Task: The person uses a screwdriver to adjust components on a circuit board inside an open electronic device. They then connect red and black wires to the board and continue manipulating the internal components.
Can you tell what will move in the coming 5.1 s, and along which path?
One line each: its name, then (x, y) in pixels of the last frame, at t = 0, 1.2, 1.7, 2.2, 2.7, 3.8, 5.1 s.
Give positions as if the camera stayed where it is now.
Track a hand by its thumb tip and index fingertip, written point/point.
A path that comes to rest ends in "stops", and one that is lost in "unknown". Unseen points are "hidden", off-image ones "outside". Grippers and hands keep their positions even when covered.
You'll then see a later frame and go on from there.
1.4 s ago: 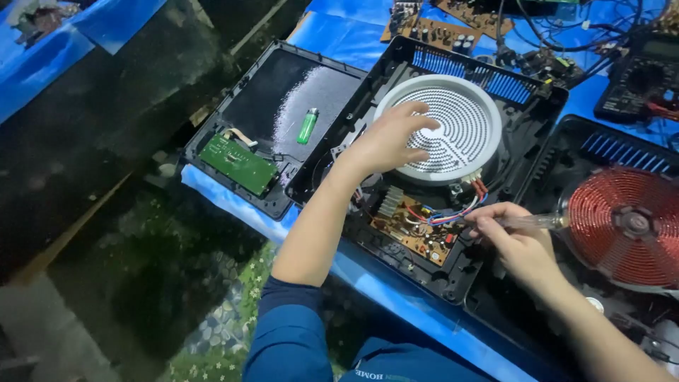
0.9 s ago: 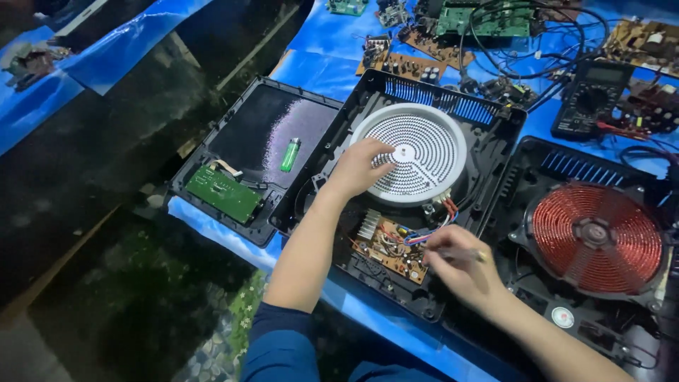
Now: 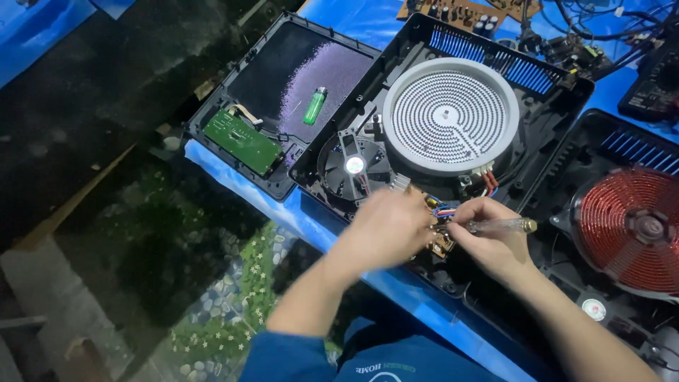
clear-handled screwdriver: (491, 226) (491, 226) (483, 230) (459, 223) (463, 223) (463, 214) (440, 211)
left hand: (431, 238)/(426, 227) (432, 298)/(419, 271) (435, 298)/(422, 271) (434, 296)/(421, 273) stops
right hand: (452, 223)/(459, 224) (453, 224)/(461, 228) (446, 230)/(454, 234) (433, 228)/(442, 233) (433, 223)/(442, 232) (439, 223)/(446, 233) (427, 224)/(433, 229)

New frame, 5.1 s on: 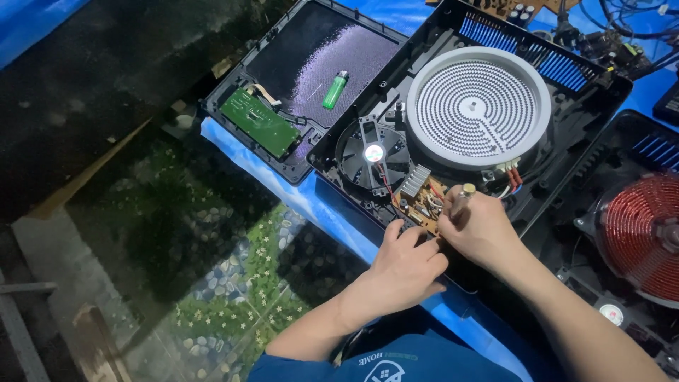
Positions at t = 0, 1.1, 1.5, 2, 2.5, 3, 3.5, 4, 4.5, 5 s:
clear-handled screwdriver: (459, 205) (529, 224) (500, 223) (473, 218) (478, 213) (483, 214) (444, 193) (431, 183) (440, 194) outside
left hand: (444, 285)/(438, 265) (422, 239)/(401, 220) (419, 256)/(397, 227) (421, 260)/(400, 232) (420, 258)/(398, 232) (420, 258)/(398, 232) (421, 258)/(398, 233) (421, 257)/(397, 232) (420, 259)/(394, 232) (414, 249)/(397, 229)
right hand: (444, 217)/(450, 222) (484, 220)/(492, 212) (468, 219)/(471, 218) (441, 215)/(449, 216) (446, 209)/(454, 209) (447, 210)/(455, 210) (424, 203)/(426, 194) (414, 189)/(425, 189) (419, 199)/(429, 195) (635, 325)/(637, 299)

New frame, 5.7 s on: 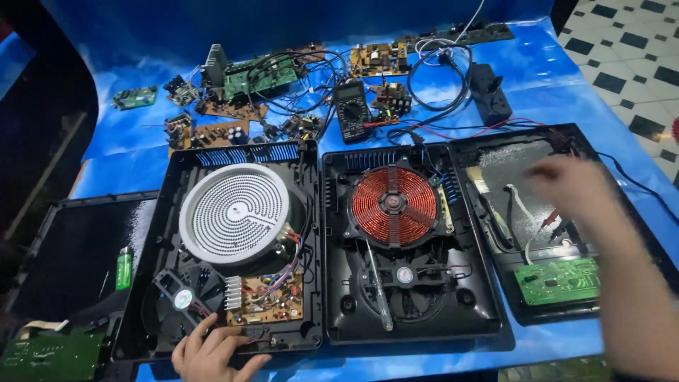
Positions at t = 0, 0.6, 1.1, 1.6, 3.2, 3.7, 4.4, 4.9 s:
white-handled soldering iron: (527, 230) (534, 226) (547, 252) stops
red test probe with lead: (551, 219) (551, 219) (551, 219) (571, 212) hidden hidden (596, 196) (611, 229)
black test probe with lead: (561, 228) (561, 228) (561, 228) (585, 204) hidden hidden (604, 193) (626, 230)
right hand: (528, 180)/(524, 174) (547, 254)/(544, 236) (541, 249)/(552, 239) (569, 219)/(597, 200) unknown

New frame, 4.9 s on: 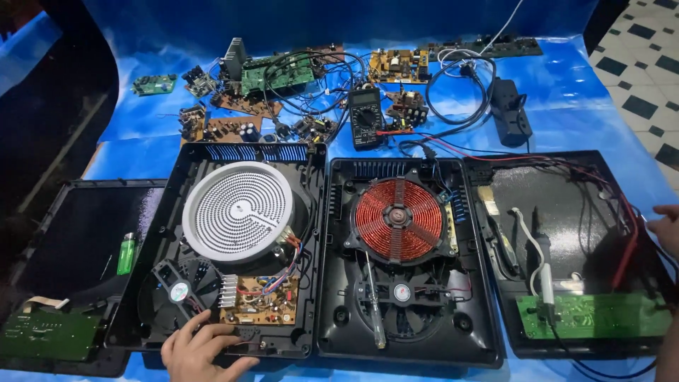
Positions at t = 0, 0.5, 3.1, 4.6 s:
red test probe with lead: (626, 257) (625, 260) hidden (261, 228)
black test probe with lead: (643, 259) (646, 263) hidden (256, 234)
left hand: (260, 351)/(240, 342) (260, 350)/(242, 339) (260, 353)/(248, 324) (255, 232)/(250, 195)
right hand: (633, 219)/(649, 202) (634, 221)/(630, 233) unknown

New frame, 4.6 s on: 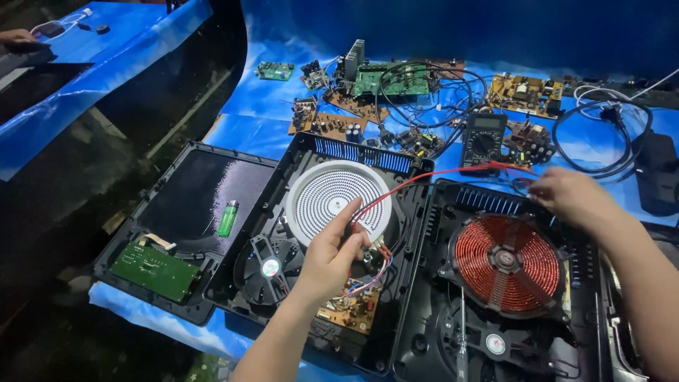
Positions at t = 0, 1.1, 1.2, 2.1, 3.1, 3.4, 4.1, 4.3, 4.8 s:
red test probe with lead: (348, 228) (333, 232) (329, 238) (342, 272) (340, 277) (334, 275) (329, 246) (341, 252) (338, 270)
black test probe with lead: (344, 232) (328, 238) (324, 246) (339, 273) (337, 279) (332, 276) (325, 249) (333, 251) (305, 289)
black digital multimeter: (484, 143) (484, 143) (484, 143) (484, 143) (487, 139) (495, 135) hidden hidden hidden
left hand: (357, 234)/(358, 197) (337, 243)/(338, 209) (333, 251)/(336, 217) (329, 288)/(335, 264) (327, 291)/(334, 270) (331, 288)/(332, 257) (338, 252)/(334, 220) (338, 268)/(332, 240) (312, 289)/(309, 278)
right hand: (532, 199)/(529, 192) (488, 177)/(492, 179) (479, 178)/(486, 182) (509, 139)/(511, 128) (513, 117)/(508, 105) (521, 111)/(518, 99) (336, 259)/(334, 251) (328, 259)/(332, 254) (325, 272)/(323, 275)

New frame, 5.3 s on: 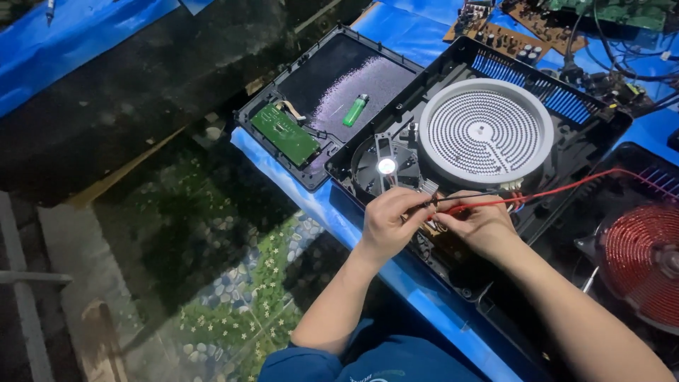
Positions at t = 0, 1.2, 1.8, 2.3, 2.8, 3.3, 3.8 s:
red test probe with lead: (458, 209) (469, 199) (468, 199) (466, 201) (464, 202) (460, 201) (455, 209)
black test probe with lead: (426, 204) (474, 190) (471, 192) (468, 195) (465, 195) (461, 195) (447, 206)
left hand: (433, 204)/(433, 196) (421, 228)/(411, 219) (419, 229)/(410, 220) (417, 230)/(414, 223) (420, 221)/(419, 217) (417, 220)/(414, 216) (423, 210)/(431, 193)
right hand: (433, 215)/(436, 206) (454, 198)/(451, 190) (452, 199)/(448, 190) (450, 200)/(446, 190) (447, 201)/(445, 189) (446, 200)/(443, 191) (435, 213)/(433, 206)

